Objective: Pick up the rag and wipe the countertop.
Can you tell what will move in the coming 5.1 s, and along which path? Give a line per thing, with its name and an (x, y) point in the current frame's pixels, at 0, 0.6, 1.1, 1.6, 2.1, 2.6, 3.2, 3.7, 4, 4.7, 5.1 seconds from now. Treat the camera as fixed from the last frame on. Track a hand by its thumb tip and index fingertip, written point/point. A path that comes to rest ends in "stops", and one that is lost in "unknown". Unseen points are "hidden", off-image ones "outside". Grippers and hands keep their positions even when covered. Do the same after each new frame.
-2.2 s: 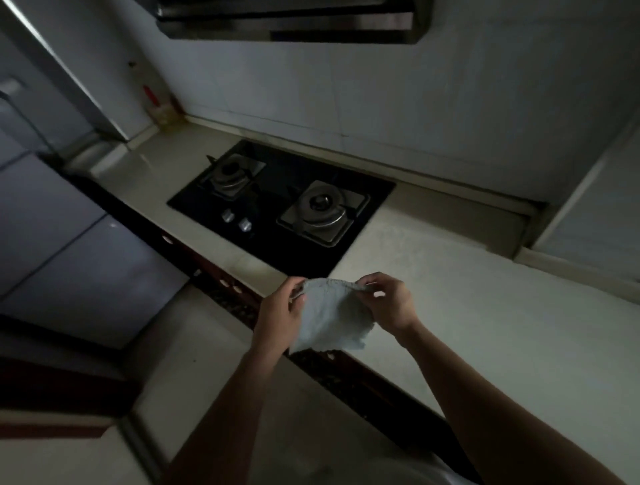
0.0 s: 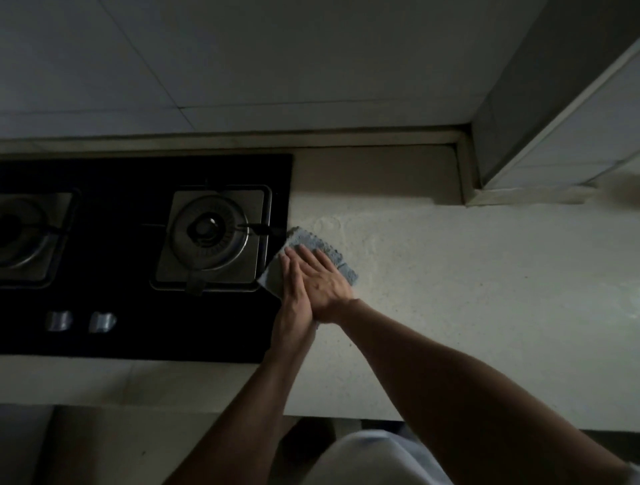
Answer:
gray-blue rag: (306, 268) (340, 263) (350, 240) (389, 244) (324, 295) (378, 305) (416, 298) (364, 307) (352, 283) (375, 226) (449, 236)
left hand: (307, 287)/(294, 258) (331, 269)/(335, 241) unknown
right hand: (290, 297)/(285, 252) (323, 272)/(331, 236) (332, 247)/(343, 215) (366, 251)/(380, 218) (305, 303)/(313, 268) (358, 313)/(374, 279) (406, 307)/(406, 274) (357, 312)/(354, 280) (343, 283)/(344, 252) (373, 222)/(372, 196) (446, 237)/(454, 208)

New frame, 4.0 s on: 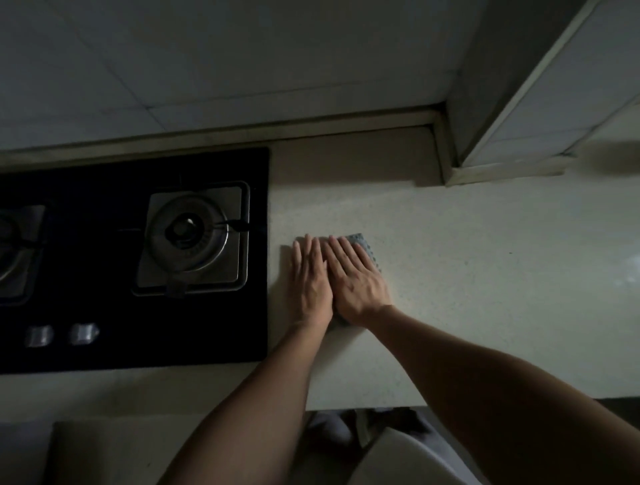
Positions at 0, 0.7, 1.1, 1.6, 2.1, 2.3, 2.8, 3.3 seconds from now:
gray-blue rag: (337, 273) (356, 214) (431, 218) (375, 258) (366, 346) (397, 345) (516, 316) (440, 339)
left hand: (319, 268)/(312, 249) (341, 210)/(337, 193) (421, 212)/(417, 200) (361, 245)/(352, 229) (352, 353)/(348, 329) (382, 348)/(372, 323) (501, 317)/(486, 299) (423, 343)/(406, 316)
right hand: (326, 274)/(325, 243) (353, 210)/(350, 184) (428, 219)/(433, 189) (364, 260)/(367, 229) (357, 356)/(355, 315) (400, 359)/(390, 317) (519, 326)/(513, 287) (438, 348)/(427, 308)

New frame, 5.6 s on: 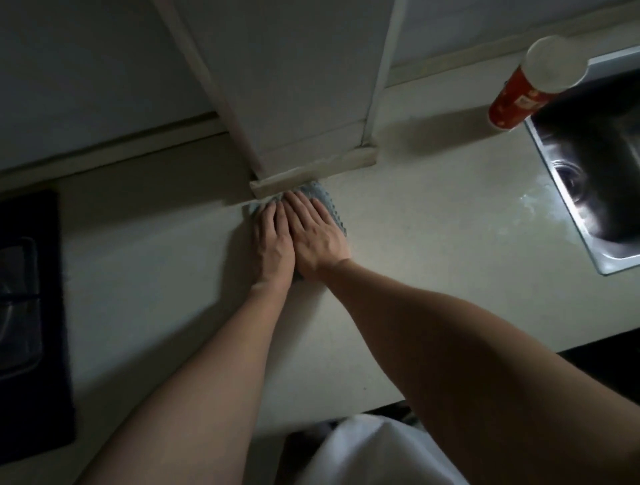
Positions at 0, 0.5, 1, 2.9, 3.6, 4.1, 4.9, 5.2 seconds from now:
gray-blue rag: (298, 226) (344, 212) (263, 293) (305, 223) (425, 194) (394, 221) (409, 313) (478, 270)
right hand: (285, 233)/(284, 200) (330, 222)/(334, 183) (253, 308)/(246, 272) (295, 225)/(293, 193) (416, 200)/(421, 167) (385, 221)/(385, 188) (410, 329)/(393, 290) (481, 284)/(463, 243)

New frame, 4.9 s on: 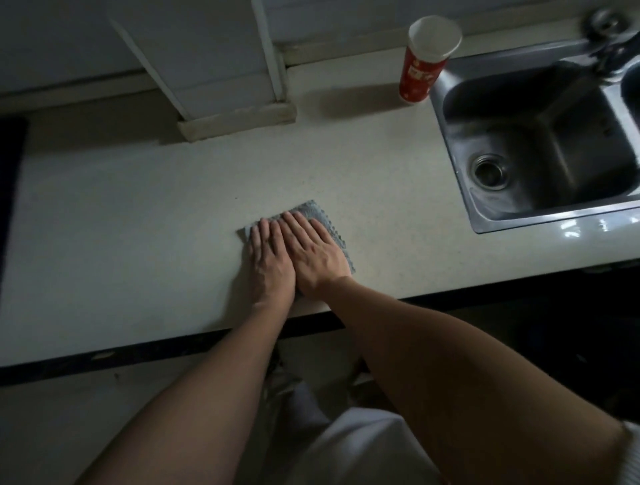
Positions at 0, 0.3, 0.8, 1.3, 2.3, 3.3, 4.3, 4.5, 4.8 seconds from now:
gray-blue rag: (297, 247) (364, 217) (376, 218) (261, 221) (406, 141) (409, 145) (339, 116) (336, 100) (351, 106)
left hand: (281, 248)/(278, 233) (348, 218)/(343, 205) (356, 216)/(354, 198) (240, 223)/(240, 205) (389, 133)/(390, 124) (399, 144)/(396, 138) (321, 105)/(313, 98) (325, 84)/(320, 71) (334, 97)/(340, 71)
right hand: (288, 255)/(283, 223) (358, 223)/(353, 191) (363, 223)/(367, 187) (242, 225)/(245, 190) (395, 137)/(400, 111) (400, 146)/(402, 120) (327, 118)/(325, 96) (329, 98)/(333, 75) (343, 104)/(355, 82)

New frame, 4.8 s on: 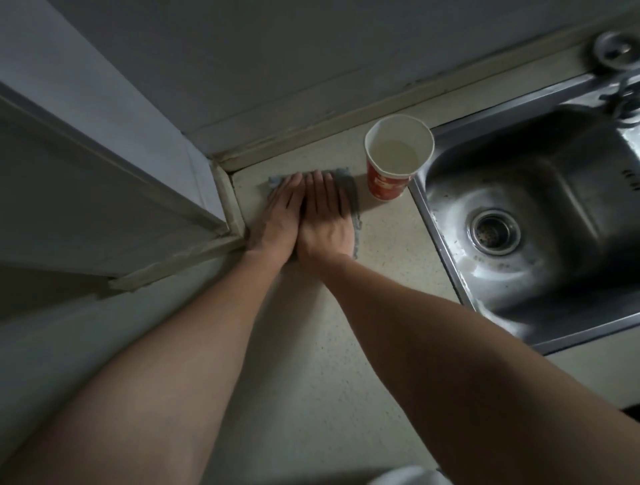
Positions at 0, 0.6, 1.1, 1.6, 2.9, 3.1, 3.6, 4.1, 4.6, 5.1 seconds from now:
gray-blue rag: (314, 210) (392, 251) (379, 275) (286, 386) (446, 390) (492, 411) outside outside (470, 398) (289, 344)
left hand: (292, 202)/(294, 171) (377, 250)/(377, 230) (362, 279)/(361, 265) (265, 401)/(257, 370) (433, 407)/(412, 375) (470, 422)/(452, 382) outside outside/(629, 317) (453, 414)/(435, 373) (276, 358)/(265, 330)
right hand: (304, 214)/(314, 182) (378, 257)/(390, 216) (363, 286)/(363, 244) (278, 409)/(265, 366) (446, 411)/(427, 364) (488, 432)/(478, 380) outside (636, 367)/outside (460, 419)/(455, 369) (276, 366)/(261, 322)

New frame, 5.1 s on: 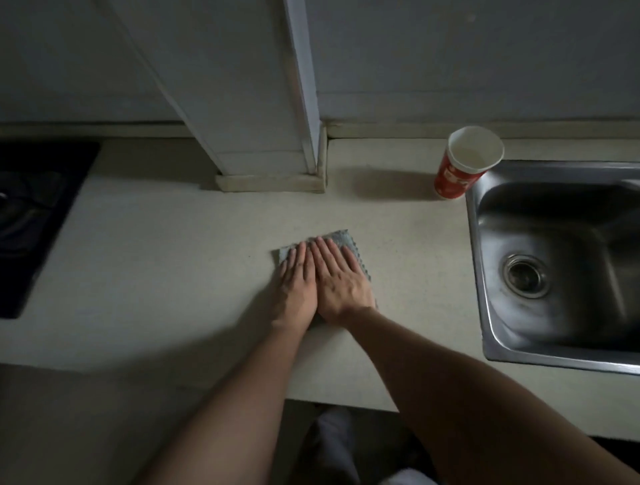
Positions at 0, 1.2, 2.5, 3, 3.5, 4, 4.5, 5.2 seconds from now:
gray-blue rag: (325, 273) (411, 261) (392, 235) (356, 294) (189, 235) (183, 315) (351, 276) (369, 185)
left hand: (311, 281)/(308, 261) (396, 260)/(403, 234) (380, 232)/(382, 213) (342, 295)/(350, 272) (172, 237)/(181, 226) (174, 315)/(179, 289) (341, 273)/(347, 253) (352, 182)/(355, 164)
right hand: (314, 278)/(314, 244) (395, 263)/(411, 230) (379, 238)/(393, 208) (339, 298)/(361, 265) (171, 234)/(185, 209) (168, 321)/(182, 288) (338, 274)/(355, 245) (365, 182)/(372, 164)

